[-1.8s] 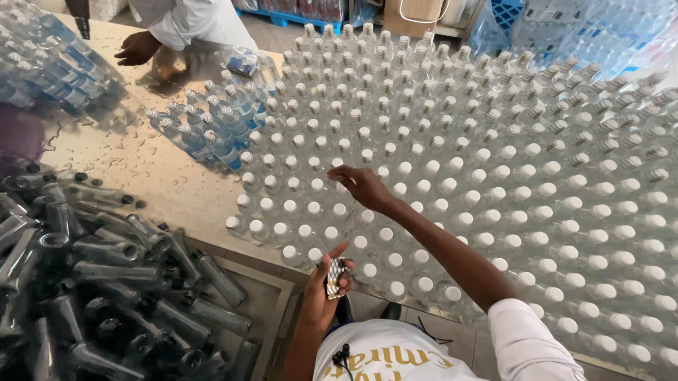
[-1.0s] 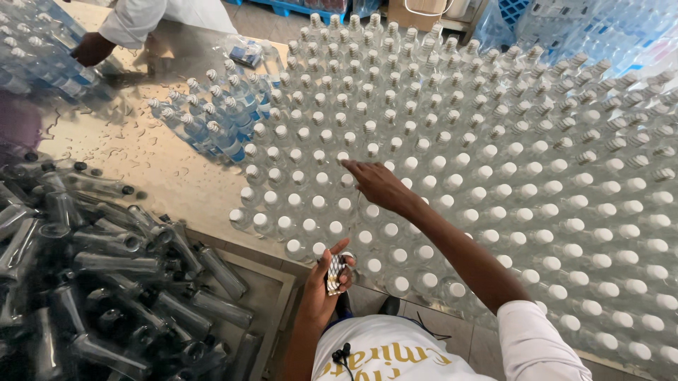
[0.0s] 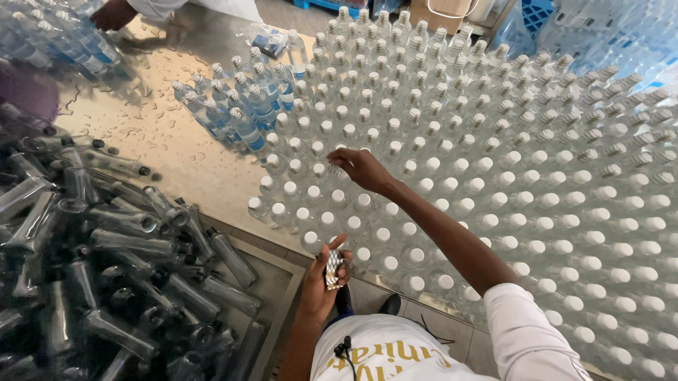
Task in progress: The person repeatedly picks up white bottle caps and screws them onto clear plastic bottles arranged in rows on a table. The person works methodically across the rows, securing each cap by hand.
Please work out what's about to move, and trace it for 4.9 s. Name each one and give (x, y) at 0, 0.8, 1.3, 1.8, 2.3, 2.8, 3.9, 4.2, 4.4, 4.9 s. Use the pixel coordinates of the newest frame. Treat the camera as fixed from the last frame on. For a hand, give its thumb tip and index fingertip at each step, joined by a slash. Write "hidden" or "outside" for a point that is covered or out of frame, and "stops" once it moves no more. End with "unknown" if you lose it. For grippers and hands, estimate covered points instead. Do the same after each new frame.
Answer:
stack of striped cap seals: (334, 269) (327, 271) (329, 270) (327, 270) (324, 268) (353, 273) (354, 266) (358, 265) (354, 267) (360, 263)
striped cap seal: hidden hidden hidden hidden hidden (362, 252) (436, 162) stops
left hand: (324, 248)/(344, 237) (319, 250)/(339, 239) (320, 250)/(341, 238) (319, 247)/(339, 239) (316, 246)/(336, 237) (353, 248)/(371, 249) (350, 243)/(369, 235) (354, 242)/(374, 234) (350, 244)/(369, 237) (356, 241)/(376, 233)
right hand: (334, 161)/(328, 159) (340, 168)/(331, 163) (349, 175)/(334, 164) (349, 180)/(336, 171) (341, 194)/(333, 180) (362, 256)/(356, 243) (434, 166)/(433, 158) (437, 165)/(435, 162) (434, 169)/(431, 151) (420, 183)/(416, 166)

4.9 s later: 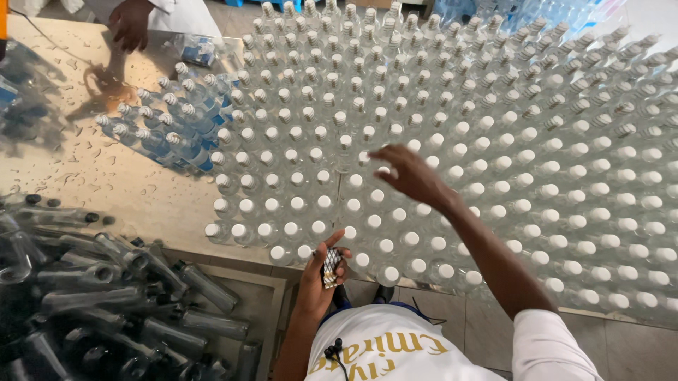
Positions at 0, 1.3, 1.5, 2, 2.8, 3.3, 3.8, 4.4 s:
stack of striped cap seals: (331, 268) (348, 269) (346, 268) (342, 268) (346, 266) (364, 280) (391, 269) (410, 280)
striped cap seal: hidden hidden hidden hidden (353, 246) (374, 257) (433, 136) (431, 134)
left hand: (322, 247)/(343, 232) (339, 247)/(359, 235) (338, 246)/(358, 234) (335, 247)/(354, 235) (342, 243)/(365, 233) (369, 250)/(392, 259) (385, 248)/(402, 235) (401, 259)/(412, 243)
right hand: (375, 174)/(368, 157) (413, 139)/(409, 133) (418, 141)/(414, 136) (413, 147)/(412, 147) (358, 252)/(350, 239) (383, 255)/(372, 240) (433, 129)/(429, 124) (433, 126)/(430, 124)

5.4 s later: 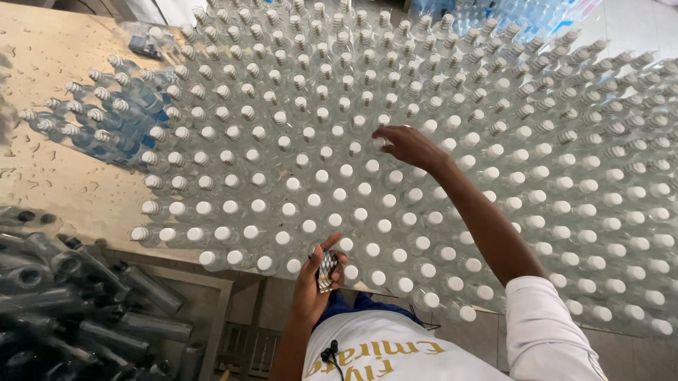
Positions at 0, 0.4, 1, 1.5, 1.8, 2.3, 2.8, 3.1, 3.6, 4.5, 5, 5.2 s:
stack of striped cap seals: (326, 272) (322, 269) (351, 273) (350, 264) (342, 265) (333, 266) (333, 265) (332, 266) (333, 268) (362, 266) (352, 264) (343, 264)
striped cap seal: hidden hidden (358, 251) (369, 229) (408, 127) (406, 124) (408, 126) (409, 127) (408, 129) hidden hidden hidden
striped cap seal: hidden hidden hidden hidden hidden hidden hidden hidden hidden (368, 245) (434, 119) (432, 119)
left hand: (318, 250)/(339, 236) (312, 249)/(334, 234) (349, 247)/(369, 249) (344, 241)/(362, 236) (334, 243)/(356, 229) (325, 242)/(347, 230) (326, 243)/(346, 231) (325, 244)/(345, 231) (327, 245)/(347, 233) (358, 239)/(379, 243) (348, 240)/(367, 230) (336, 241)/(357, 230)
right hand: (380, 150)/(372, 138) (377, 156)/(369, 135) (363, 249)/(348, 243) (373, 226)/(363, 216) (406, 118)/(406, 110) (414, 121)/(410, 117) (416, 124)/(413, 124) (415, 125)/(412, 125) (412, 131)/(403, 122) (372, 244)/(358, 233) (433, 110)/(432, 100) (430, 111)/(427, 105)

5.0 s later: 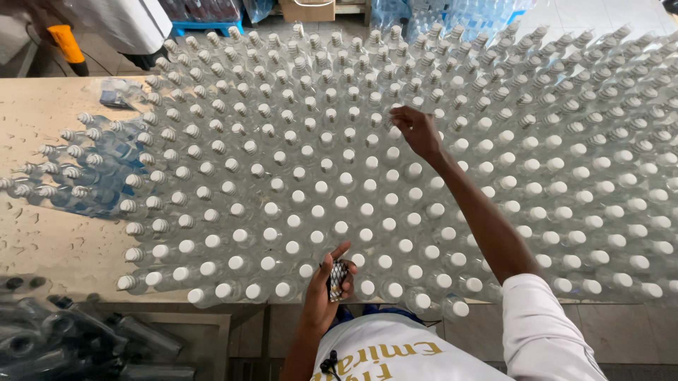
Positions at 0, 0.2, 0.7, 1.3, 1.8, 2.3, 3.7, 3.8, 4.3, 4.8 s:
stack of striped cap seals: (337, 280) (329, 282) (332, 279) (331, 281) (351, 280) (352, 272) (339, 278) (339, 279) (339, 280) (365, 293)
striped cap seal: hidden hidden hidden hidden (355, 260) (367, 207) (418, 126) (419, 125) hidden hidden
left hand: (328, 258)/(348, 244) (317, 261)/(339, 246) (322, 258)/(343, 244) (321, 259)/(342, 245) (345, 253)/(363, 261) (344, 249)/(367, 238) (329, 256)/(349, 244) (330, 256)/(350, 245) (330, 257)/(350, 241) (362, 263)/(386, 266)
right hand: (392, 119)/(390, 110) (390, 120)/(387, 115) (398, 131)/(396, 129) (395, 141)/(385, 122) (358, 256)/(344, 249) (371, 208)/(361, 201) (416, 125)/(414, 125) (416, 125)/(414, 125) (360, 248)/(348, 230) (374, 273)/(365, 264)

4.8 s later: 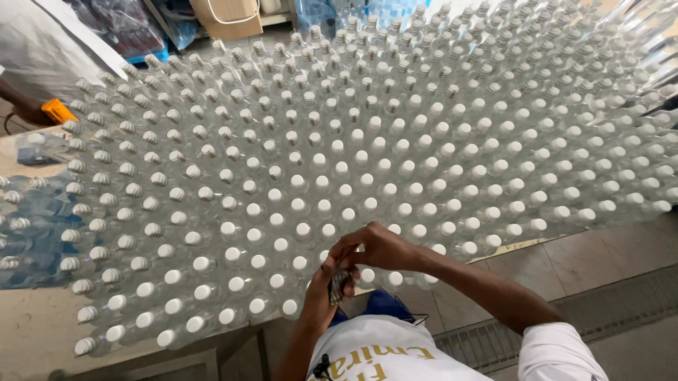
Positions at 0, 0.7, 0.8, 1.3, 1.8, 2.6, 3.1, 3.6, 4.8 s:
stack of striped cap seals: (338, 286) (375, 267) (374, 273) (370, 273) (373, 272) (374, 275) (371, 283) (353, 302) outside
striped cap seal: (339, 266) (386, 55) (378, 54) (378, 65) (380, 61) (376, 67) hidden hidden hidden
striped cap seal: hidden hidden hidden hidden hidden hidden hidden (341, 282) (117, 296)
left hand: (327, 258)/(353, 255) (360, 247)/(369, 231) (357, 254)/(365, 238) (351, 257)/(358, 241) (355, 256)/(360, 240) (354, 260)/(359, 244) (351, 267)/(357, 250) (328, 284)/(351, 280) outside/(175, 352)
right hand: (342, 264)/(331, 257) (383, 51)/(380, 46) (377, 48)/(374, 43) (378, 59)/(377, 61) (380, 54)/(379, 60) (377, 77)/(370, 66) (386, 64)/(369, 56) (350, 287)/(332, 280) (120, 291)/(107, 294)

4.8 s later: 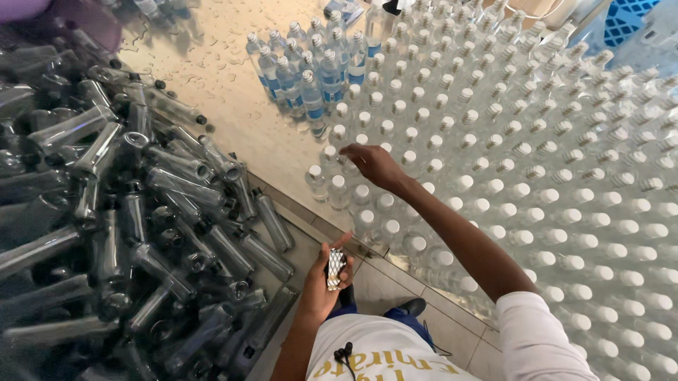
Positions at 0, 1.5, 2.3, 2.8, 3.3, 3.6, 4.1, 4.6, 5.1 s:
stack of striped cap seals: (335, 270) (324, 261) (335, 259) (325, 260) (324, 260) (324, 261) (325, 262) (344, 264) (340, 260)
striped cap seal: hidden hidden (334, 230) (330, 175) (340, 175) stops
striped cap seal: hidden hidden hidden hidden hidden hidden hidden (346, 243) (372, 159)
left hand: (324, 246)/(351, 233) (314, 236)/(340, 227) (325, 234)/(349, 237) (315, 235)/(340, 228) (313, 236)/(338, 229) (313, 237)/(338, 229) (316, 236)/(341, 229) (338, 234)/(364, 237) (334, 236)/(358, 232)
right hand: (348, 158)/(339, 152) (357, 165)/(346, 154) (338, 237)/(325, 225) (335, 172)/(325, 171) (347, 180)/(347, 178) (346, 185)/(336, 170) (330, 247)/(327, 233) (352, 246)/(342, 237) (374, 155)/(366, 150)

